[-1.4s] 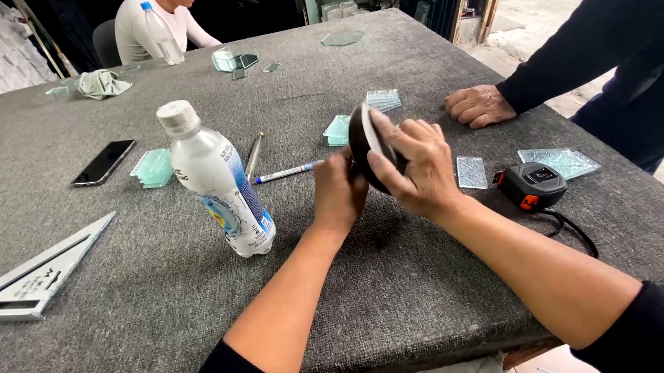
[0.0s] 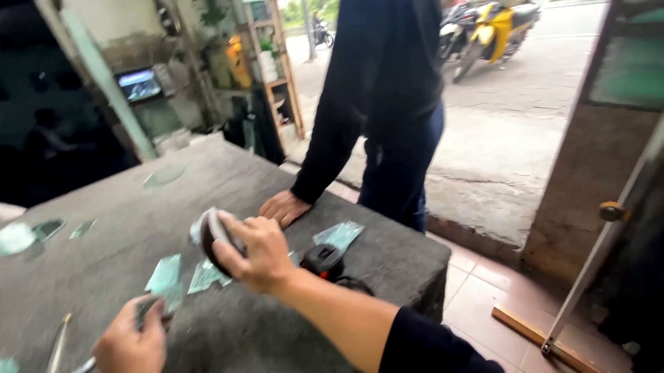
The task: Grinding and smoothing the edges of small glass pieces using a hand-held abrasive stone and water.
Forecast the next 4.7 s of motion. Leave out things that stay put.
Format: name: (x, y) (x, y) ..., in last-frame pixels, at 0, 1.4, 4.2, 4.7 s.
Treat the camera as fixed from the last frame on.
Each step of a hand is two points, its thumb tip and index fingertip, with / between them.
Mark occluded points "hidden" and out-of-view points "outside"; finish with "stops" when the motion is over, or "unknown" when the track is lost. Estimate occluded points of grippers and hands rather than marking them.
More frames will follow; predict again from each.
dark half-round abrasive stone: (216, 240) (278, 188) outside outside
left hand: (157, 301)/(152, 297) (231, 259)/(201, 255) outside outside
right hand: (218, 244)/(218, 212) (286, 192)/(285, 171) outside outside

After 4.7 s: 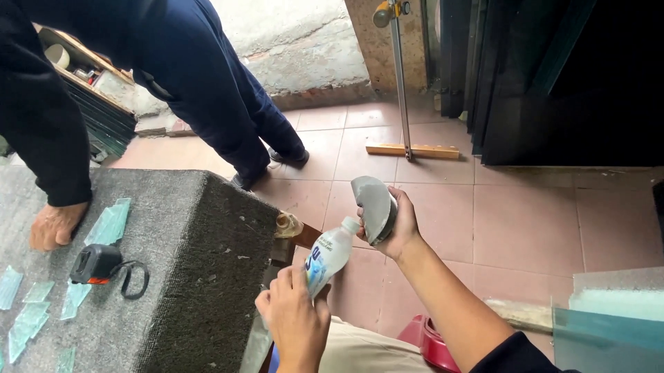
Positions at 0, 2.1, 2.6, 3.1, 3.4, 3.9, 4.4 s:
dark half-round abrasive stone: (375, 208) hidden hidden hidden (111, 274) outside outside
white-capped plastic water bottle: (324, 261) outside stops
small rectangular glass piece: (65, 361) (65, 361) (65, 361) (75, 349) outside outside outside
left hand: (322, 296)/(305, 266) outside outside (79, 355)/(70, 354) outside outside outside

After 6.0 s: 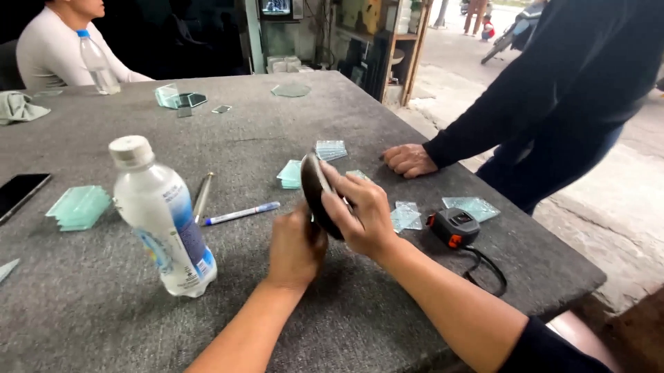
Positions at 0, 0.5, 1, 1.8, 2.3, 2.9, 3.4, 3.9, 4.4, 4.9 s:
dark half-round abrasive stone: (319, 194) (310, 197) (316, 194) (328, 194) (333, 192) (342, 194) (315, 207) (294, 229) (286, 223) (302, 202)
small rectangular glass piece: hidden hidden hidden (313, 209) (322, 200) (323, 201) (279, 214) hidden hidden hidden
left hand: (319, 218)/(319, 217) (314, 213)/(311, 212) (319, 215)/(318, 221) (314, 214)/(311, 216) (315, 211)/(315, 209) (319, 209)/(322, 207) (271, 192)/(284, 186) (300, 200)/(313, 211) (301, 204)/(303, 228) (300, 211)/(302, 225)
right hand: (326, 188)/(321, 162) (316, 187)/(316, 161) (322, 184)/(322, 162) (327, 180)/(326, 162) (337, 176)/(332, 164) (344, 171)/(341, 182) (325, 199)/(302, 171) (311, 236)/(295, 194) (300, 239)/(282, 199) (306, 222)/(295, 192)

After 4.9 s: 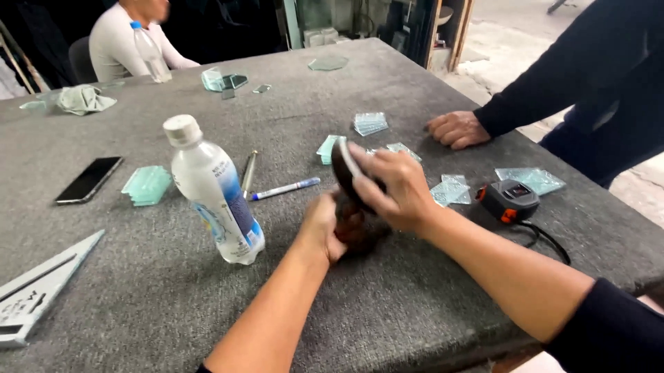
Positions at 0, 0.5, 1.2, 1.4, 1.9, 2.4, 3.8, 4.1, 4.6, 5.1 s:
dark half-round abrasive stone: (350, 174) (358, 169) (348, 172) (346, 180) (350, 174) (374, 158) (380, 159) (372, 167) (374, 171) (367, 174)
small rectangular glass piece: hidden hidden hidden hidden hidden (343, 209) (369, 198) hidden hidden hidden
left hand: (347, 185)/(349, 198) (356, 185)/(355, 199) (350, 187)/(350, 199) (349, 186)/(348, 198) (346, 192)/(346, 203) (354, 186)/(358, 194) (380, 201)/(374, 204) (375, 200)/(368, 210) (378, 203)/(371, 208) (373, 205)/(368, 205)
right hand: (354, 195)/(343, 164) (362, 190)/(352, 153) (355, 199)/(343, 161) (355, 201)/(345, 160) (357, 204)/(348, 158) (376, 157)/(376, 125) (376, 154)/(381, 132) (375, 160)/(379, 136) (378, 157)/(380, 133) (372, 158)/(372, 135)

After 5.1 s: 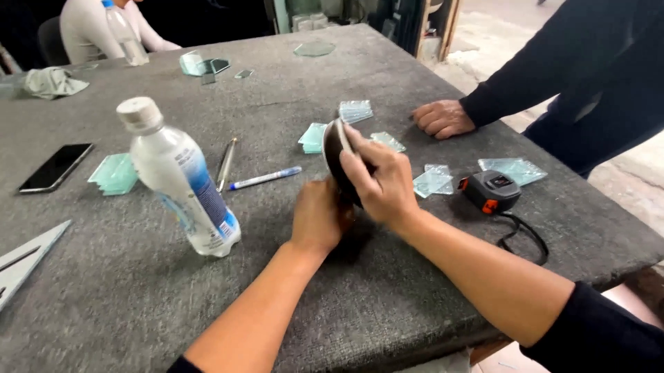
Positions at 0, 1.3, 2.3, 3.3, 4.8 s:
dark half-round abrasive stone: (341, 162) (368, 141) (351, 150) (351, 149) (377, 135)
small rectangular glass piece: hidden (326, 177) (345, 180) (345, 175) (322, 165)
left hand: (349, 193)/(345, 193) (332, 159)/(340, 163) (358, 188)/(352, 188) (351, 191)/(346, 176) (332, 161)/(336, 167)
right hand: (346, 144)/(347, 120) (367, 123)/(369, 100) (353, 141)/(354, 120) (350, 139)/(351, 114) (380, 126)/(381, 94)

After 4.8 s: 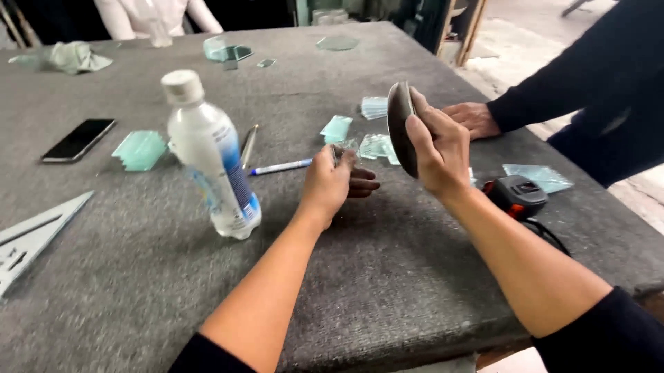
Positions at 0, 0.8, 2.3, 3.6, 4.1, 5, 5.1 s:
dark half-round abrasive stone: (403, 130) (355, 176) (362, 157) (391, 134) (343, 171) (359, 149) (343, 188)
small rectangular glass piece: (344, 155) (332, 180) hidden (337, 163) (340, 172) (346, 189) hidden
left hand: (355, 152)/(358, 158) (328, 142)/(351, 158) (335, 147)/(344, 154) (326, 145)/(346, 164) (355, 160)/(358, 171) (359, 164)/(357, 188) (361, 162)/(359, 185)
right hand: (408, 120)/(411, 88) (356, 172)/(357, 140) (355, 143)/(365, 126) (401, 123)/(397, 90) (358, 181)/(348, 132) (360, 171)/(353, 129) (360, 190)/(348, 145)

